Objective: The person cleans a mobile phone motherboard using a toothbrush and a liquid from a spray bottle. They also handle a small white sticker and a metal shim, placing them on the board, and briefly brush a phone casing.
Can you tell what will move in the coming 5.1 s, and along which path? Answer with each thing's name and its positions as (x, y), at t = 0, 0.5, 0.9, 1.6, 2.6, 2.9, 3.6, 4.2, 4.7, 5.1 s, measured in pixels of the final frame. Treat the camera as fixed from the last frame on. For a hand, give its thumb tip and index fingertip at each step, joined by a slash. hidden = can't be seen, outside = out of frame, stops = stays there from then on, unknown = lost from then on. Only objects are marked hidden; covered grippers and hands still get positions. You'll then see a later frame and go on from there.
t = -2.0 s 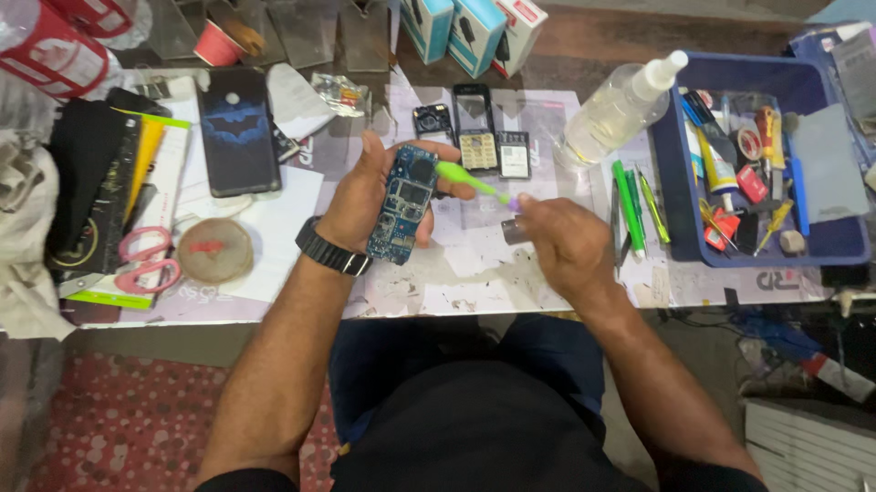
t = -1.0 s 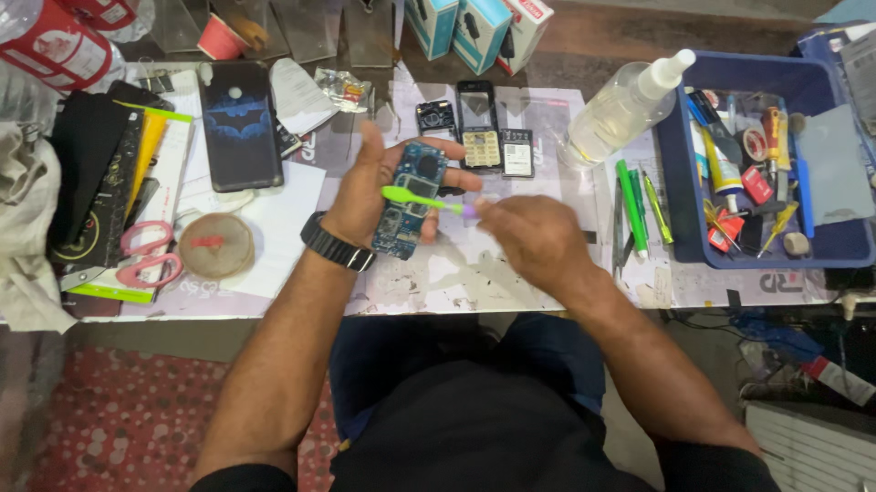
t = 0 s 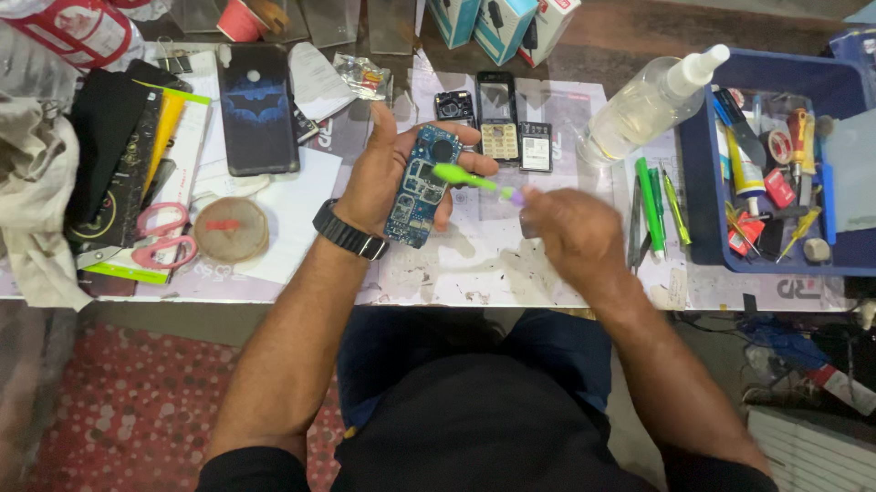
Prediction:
green and purple toothbrush: (504, 191) (504, 195) (492, 204) (504, 195) (502, 183) (502, 180) (482, 191) (491, 175) (494, 181) (487, 181)
left hand: (371, 104)/(471, 136) (375, 102)/(472, 138) (385, 105)/(474, 139) (380, 104)/(473, 141) (379, 107)/(471, 141) (380, 108)/(473, 142) (385, 110)/(474, 142) (382, 111)/(473, 144) (378, 109)/(472, 143) (389, 109)/(478, 143)

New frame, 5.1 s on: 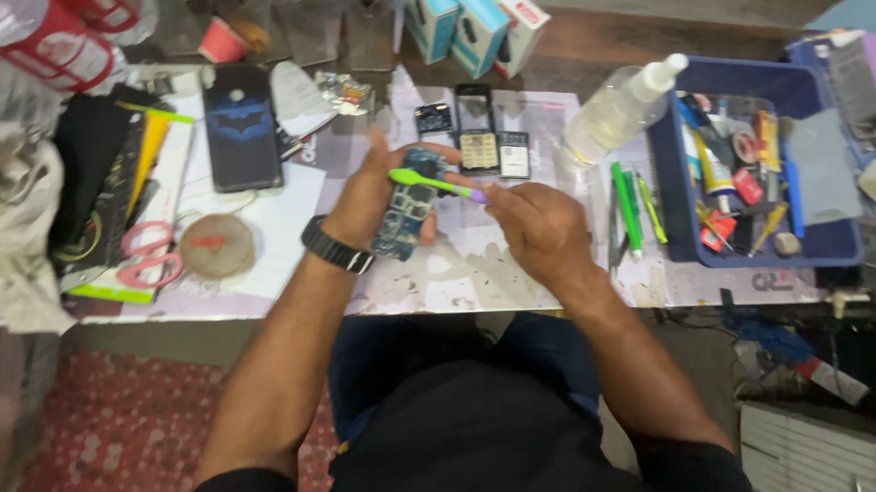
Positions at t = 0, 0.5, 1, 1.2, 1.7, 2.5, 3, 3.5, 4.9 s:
blue phone motherboard: (408, 204) (412, 195) (408, 200) (401, 199) (399, 202) (408, 160) (410, 158) (406, 171) (390, 170)
green and purple toothbrush: (465, 193) (470, 182) (476, 189) (481, 200) (488, 194) (480, 157) (476, 169) (471, 179) (446, 214)
left hand: (366, 126)/(456, 156) (367, 118)/(457, 152) (364, 120)/(454, 153) (356, 121)/(445, 151) (355, 125)/(444, 153) (371, 87)/(450, 121) (379, 71)/(450, 108) (378, 92)/(448, 135) (354, 99)/(419, 137)
right hand: (494, 207)/(490, 188) (497, 201)/(494, 179) (505, 205)/(498, 185) (506, 214)/(497, 194) (517, 202)/(508, 191) (516, 174)/(507, 165) (512, 170)/(502, 158) (520, 183)/(505, 167) (472, 222)/(468, 206)

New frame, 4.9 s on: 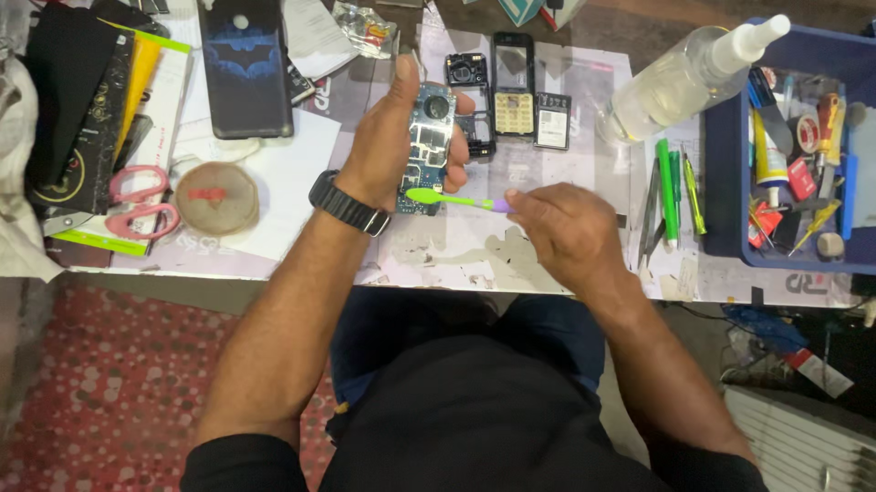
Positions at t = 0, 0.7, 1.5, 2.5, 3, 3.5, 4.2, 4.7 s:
blue phone motherboard: (428, 148) (427, 149) (433, 152) (423, 154) (412, 140) hidden hidden (389, 146)
green and purple toothbrush: (487, 204) (501, 201) (505, 183) (529, 139) (525, 157) (527, 144) (516, 123) (528, 141)
left hand: (397, 60)/(465, 110) (394, 61)/(463, 108) (392, 57)/(473, 113) (416, 70)/(448, 115) (407, 82)/(413, 111) (361, 90)/(375, 109) (387, 77)/(408, 108) (347, 58)/(431, 91)
right hand: (515, 215)/(514, 197) (526, 211)/(526, 193) (542, 192)/(535, 174) (558, 170)/(558, 148) (557, 174)/(553, 155) (549, 168)/(560, 144) (536, 139)/(539, 107) (545, 169)/(548, 147)

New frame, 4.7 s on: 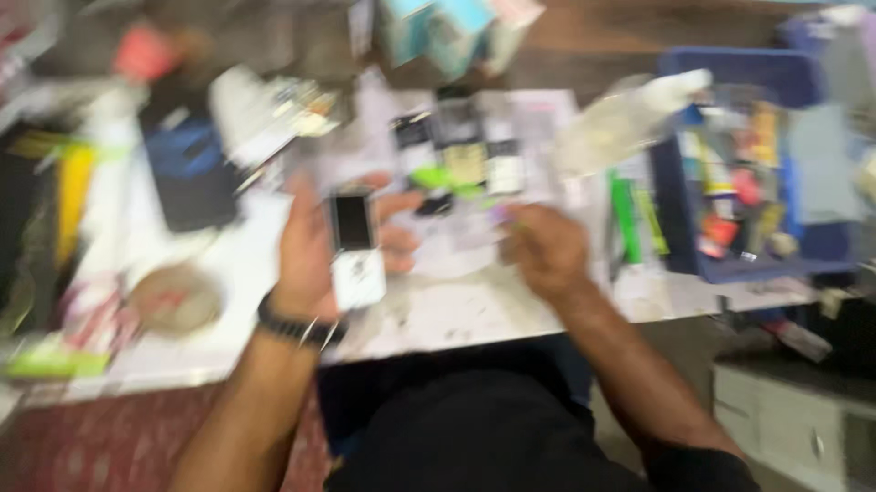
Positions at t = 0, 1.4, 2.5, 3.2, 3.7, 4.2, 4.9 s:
blue phone motherboard: (356, 246) (356, 279) (339, 242) (332, 258) (337, 258) (361, 258) (357, 257)
green and purple toothbrush: (486, 206) (440, 271) (444, 318) (424, 313) (416, 323) (411, 299) (432, 264)
left hand: (298, 178)/(384, 183) (286, 218)/(400, 202) (278, 185)/(335, 197) (261, 202)/(327, 199) (262, 198)/(330, 199) (266, 204)/(367, 206) (276, 196)/(367, 201)
right hand: (508, 227)/(506, 210) (470, 250)/(464, 237) (460, 297)/(457, 284) (469, 293)/(464, 285) (465, 295)/(454, 294) (455, 277)/(443, 271) (473, 243)/(467, 243)

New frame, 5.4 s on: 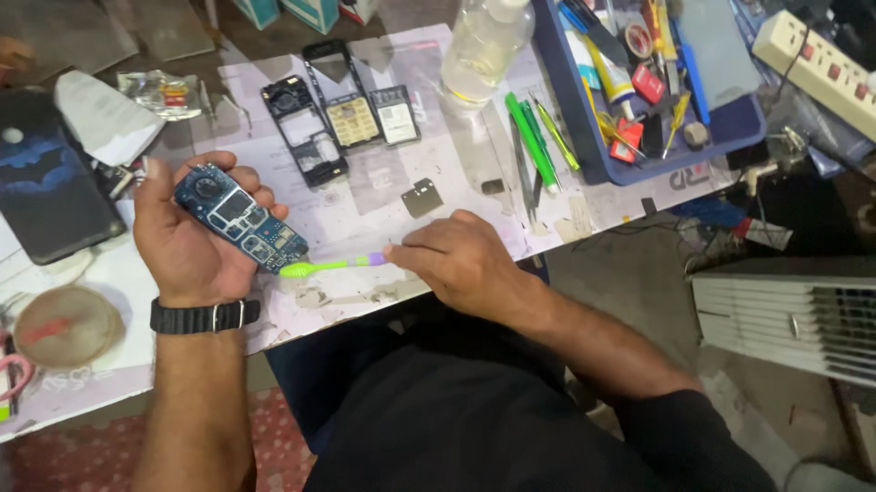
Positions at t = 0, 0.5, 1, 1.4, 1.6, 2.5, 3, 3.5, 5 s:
blue phone motherboard: (239, 217) (243, 224) (246, 225) (254, 220) (262, 224) (258, 237) (259, 246) (269, 245) (281, 224)
green and purple toothbrush: (364, 260) (463, 151) (410, 155) stops
metal shim with white sticker: (422, 198) (422, 198) (413, 188) (428, 176) (427, 171) (422, 175) (380, 198) (329, 212) (338, 218)
left hand: (147, 164)/(223, 173) (185, 168)/(235, 164) (201, 171)/(246, 172) (203, 164)/(260, 169) (243, 185)/(257, 173) (255, 191)/(264, 178) (261, 203)/(271, 185) (300, 223)/(286, 188) (306, 213)/(283, 190)
right hand: (413, 252)/(397, 245) (485, 179)/(473, 154) (419, 209)/(408, 179) (429, 200)/(416, 170) (436, 192)/(428, 160) (431, 193)/(433, 157) (373, 204)/(371, 191) (339, 245)/(304, 191) (344, 245)/(320, 204)

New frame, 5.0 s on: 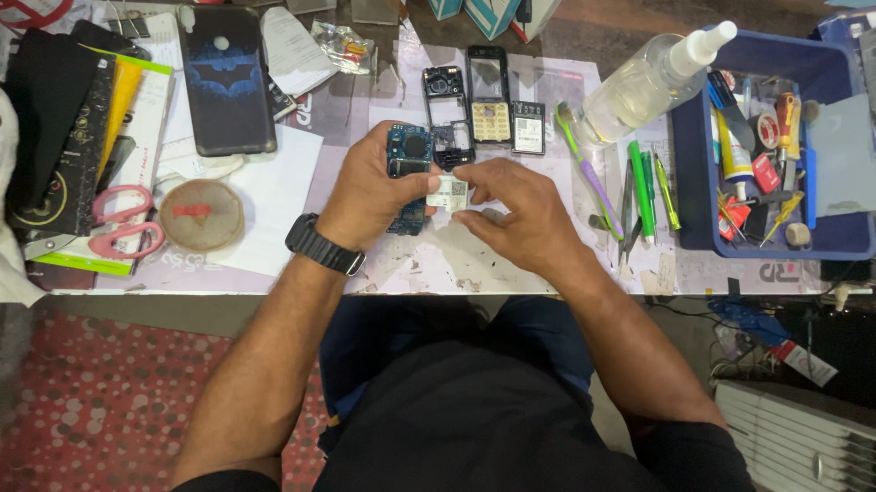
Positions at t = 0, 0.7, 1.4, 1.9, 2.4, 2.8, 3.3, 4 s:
blue phone motherboard: (409, 179) (418, 179) (444, 187) stops
metal shim with white sticker: (448, 193) (458, 179) (451, 184) stops
left hand: (437, 177)/(422, 149) (401, 135)/(436, 146) (429, 207)/(460, 147) (430, 211)/(463, 148) (440, 199)/(462, 151) (439, 197)/(462, 151) (432, 198)/(454, 156) (434, 202)/(459, 151)
right hand: (459, 218)/(460, 173) (465, 206)/(470, 162) (463, 210)/(462, 163) (461, 212)/(458, 166) (459, 209)/(457, 164) (460, 207)/(464, 163) (464, 197)/(476, 169) (462, 194)/(467, 195)

